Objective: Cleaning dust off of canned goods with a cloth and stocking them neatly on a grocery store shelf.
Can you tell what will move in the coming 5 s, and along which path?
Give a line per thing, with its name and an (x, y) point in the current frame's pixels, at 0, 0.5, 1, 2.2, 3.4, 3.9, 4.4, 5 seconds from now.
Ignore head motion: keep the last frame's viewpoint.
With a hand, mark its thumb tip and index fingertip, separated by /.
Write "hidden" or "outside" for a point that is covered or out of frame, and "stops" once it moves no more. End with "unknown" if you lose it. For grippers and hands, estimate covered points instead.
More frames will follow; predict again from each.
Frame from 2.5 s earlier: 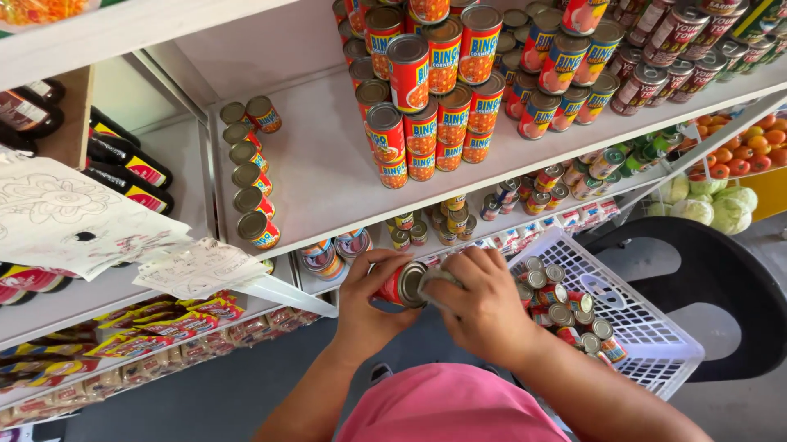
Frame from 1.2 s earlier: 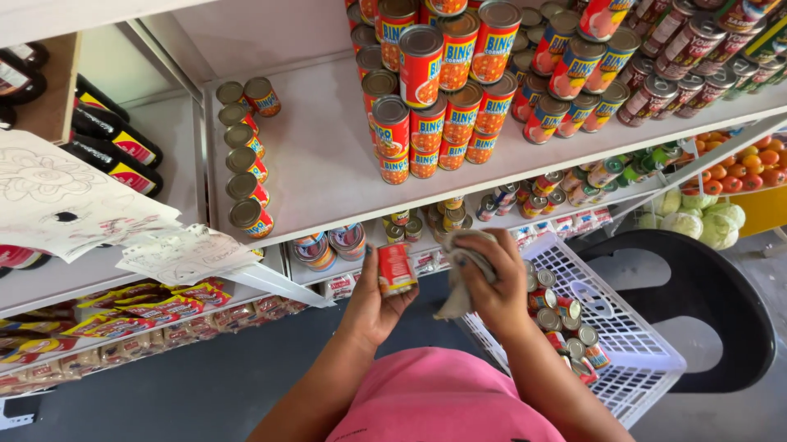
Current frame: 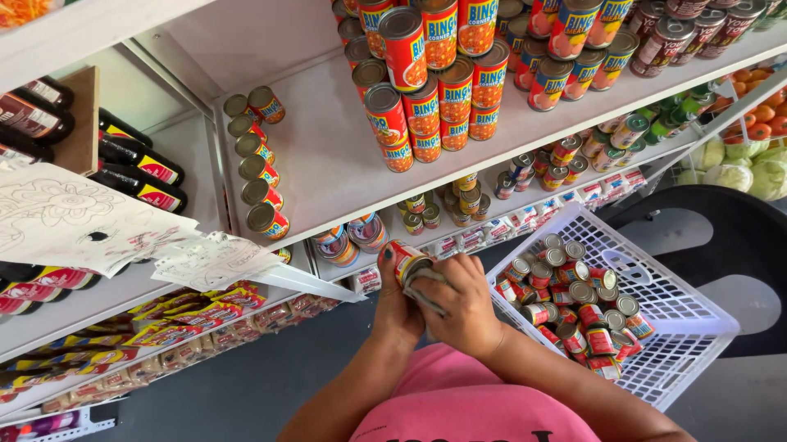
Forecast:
grey cleaning cloth: (427, 290) (439, 264) (451, 270) (435, 274) (436, 279) (434, 283) (438, 282) (446, 280)
small red Bingo can: (407, 266) (429, 284) (427, 262) (417, 275) (419, 281) (416, 284) (413, 281) (401, 265)
left hand: (387, 251)/(418, 255) (437, 290)/(425, 240) (408, 260)/(419, 233) (423, 256)/(425, 260) (397, 254)/(422, 254) (388, 257)/(417, 252) (376, 252)/(416, 248) (377, 244)/(405, 250)
right hand: (413, 292)/(410, 283) (436, 291)/(421, 256) (456, 261)/(446, 222) (440, 269)/(432, 226) (438, 296)/(418, 258) (441, 298)/(420, 260) (441, 295)/(426, 259) (441, 292)/(429, 266)

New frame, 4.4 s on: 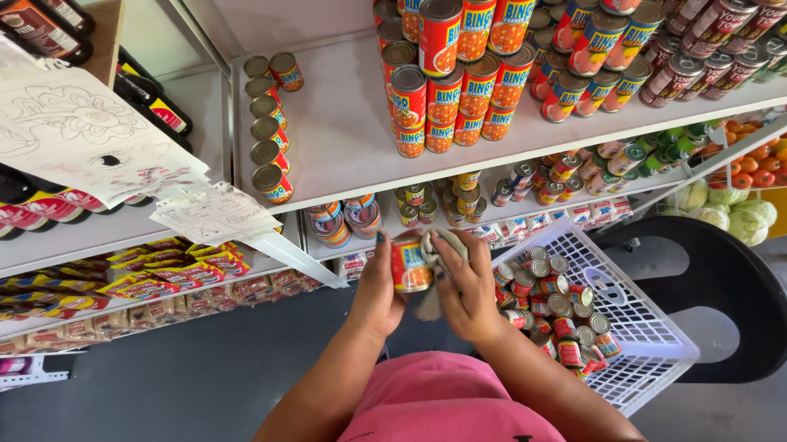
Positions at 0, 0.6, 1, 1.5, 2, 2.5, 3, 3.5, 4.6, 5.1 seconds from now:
grey cleaning cloth: (440, 260) (447, 261) (433, 256) (407, 271) (388, 241) (336, 256) (354, 218) (350, 168) hidden (333, 126)
small red Bingo can: (411, 263) (400, 246) (401, 245) (400, 245) (376, 242) (342, 218) (339, 187) (345, 132) (313, 89) (312, 92)
left hand: (379, 228)/(418, 232) (379, 223)/(406, 232) (377, 227)/(405, 236) (370, 224)/(404, 232) (339, 213)/(366, 222) (306, 191)/(314, 186) (316, 177)/(302, 140) (316, 140)/(302, 121) (284, 75)/(287, 81) (281, 89)/(279, 85)
right hand: (441, 274)/(431, 237) (441, 272)/(433, 245) (415, 257)/(416, 245) (388, 276)/(388, 270) (376, 244)/(373, 237) (330, 234)/(330, 248) (329, 201)/(345, 134) (325, 134)/(331, 97) (308, 99)/(317, 80) (304, 97)/(311, 78)

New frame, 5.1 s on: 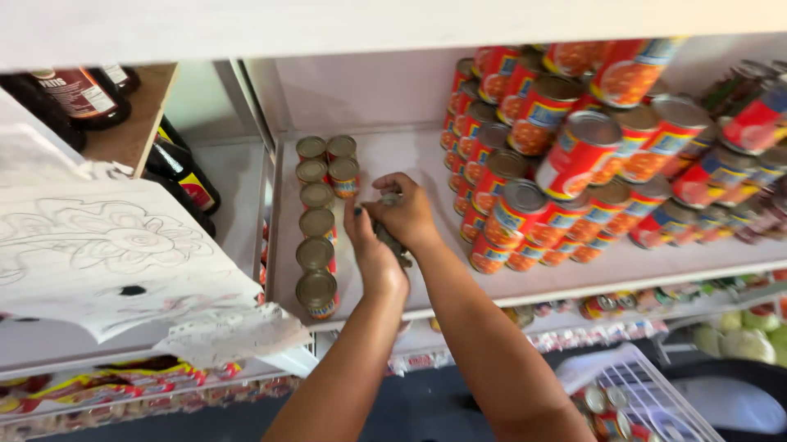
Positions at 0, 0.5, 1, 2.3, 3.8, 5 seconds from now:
grey cleaning cloth: (393, 239) outside hidden outside outside outside
left hand: (358, 206)/(349, 196) outside/(596, 408) outside outside outside outside/(418, 418)
right hand: (367, 206)/(376, 186) outside/(574, 423) outside outside outside outside/(461, 420)

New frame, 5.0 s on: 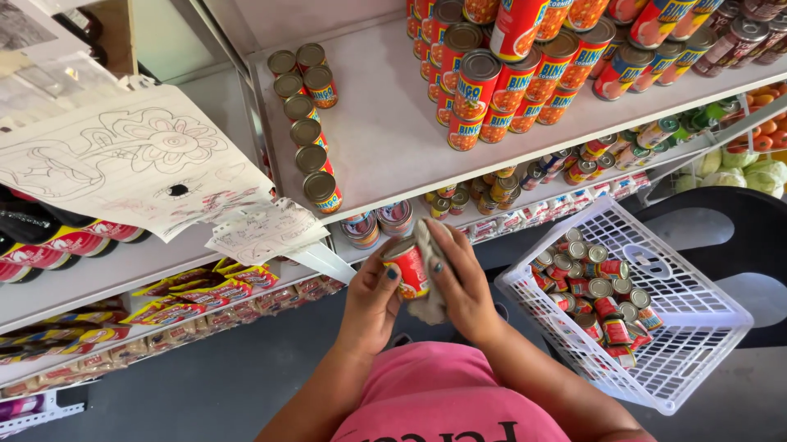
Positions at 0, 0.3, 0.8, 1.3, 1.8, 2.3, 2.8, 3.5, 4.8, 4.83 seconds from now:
grey cleaning cloth: (429, 276) (406, 247) (406, 250) (401, 266) (410, 271) (411, 274) (408, 279) (414, 278) (475, 208) (474, 208)
small red Bingo can: (407, 269) (390, 254) (389, 266) (383, 244) (386, 258) (384, 255) (385, 265) (389, 249) (412, 191) (410, 192)
left hand: (398, 267)/(399, 241) (382, 242)/(393, 232) (381, 244)/(395, 234) (362, 245)/(382, 236) (366, 243)/(389, 240) (361, 240)/(385, 238) (372, 242)/(389, 242) (365, 235)/(386, 235) (383, 178)/(415, 177) (383, 180)/(413, 178)
right hand: (432, 263)/(427, 223) (405, 266)/(394, 228) (395, 271)/(395, 225) (392, 284)/(388, 249) (409, 279)/(399, 243) (414, 279)/(402, 247) (407, 287)/(392, 255) (421, 269)/(410, 237) (468, 222)/(457, 187) (463, 224)/(452, 190)

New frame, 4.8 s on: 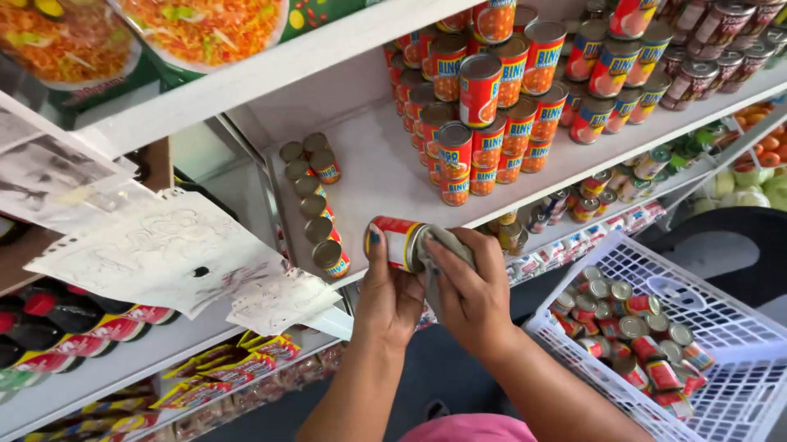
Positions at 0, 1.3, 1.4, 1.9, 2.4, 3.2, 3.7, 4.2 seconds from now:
grey cleaning cloth: (445, 253) (399, 265) (399, 252) (411, 230) (430, 211) (445, 220) (454, 237) (457, 252)
small red Bingo can: (397, 243) (378, 238) (375, 233) (375, 229) (385, 225) (410, 211) (410, 212) (419, 232)
left hand: (371, 235)/(400, 230) (352, 225)/(388, 225) (355, 218)/(389, 226) (347, 214)/(386, 222) (355, 213)/(391, 215) (378, 201)/(415, 201) (383, 208)/(404, 202) (394, 228)/(417, 216)
right hand: (439, 268)/(424, 239) (391, 276)/(385, 264) (387, 256)/(382, 248) (400, 238)/(395, 229) (415, 217)/(414, 212) (431, 223)/(430, 225) (449, 249)/(440, 231) (449, 266)/(444, 248)

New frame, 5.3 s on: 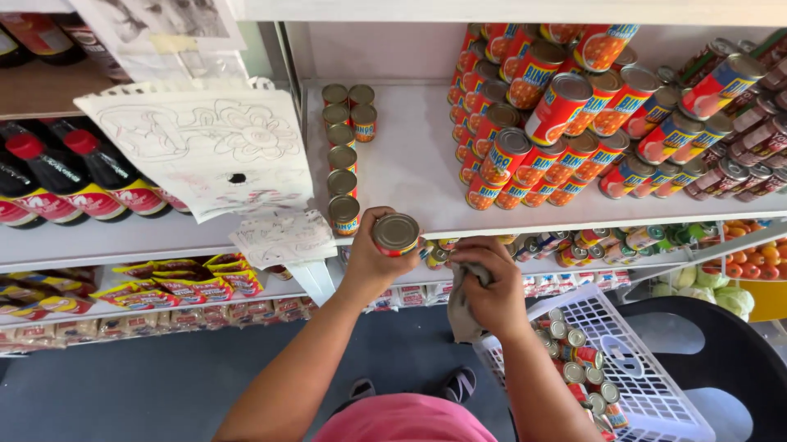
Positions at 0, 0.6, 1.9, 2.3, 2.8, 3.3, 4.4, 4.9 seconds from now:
grey cleaning cloth: (465, 301) (430, 294) (402, 194) (399, 185) (411, 215) (412, 276) (568, 326) (597, 329)
small red Bingo can: (395, 236) (400, 235) (373, 144) (368, 137) (369, 138) (369, 138) hidden hidden
left hand: (424, 257)/(396, 215) (379, 231)/(386, 204) (380, 145)/(373, 145) (370, 149)/(364, 144) (383, 225)/(374, 197) (398, 269)/(384, 241) (555, 390)/(554, 379) (568, 372)/(563, 336)
right hand: (470, 275)/(450, 258) (401, 261)/(413, 224) (374, 155)/(376, 129) (371, 149)/(379, 128) (382, 195)/(375, 182) (406, 244)/(409, 214) (559, 345)/(564, 317) (588, 352)/(583, 324)

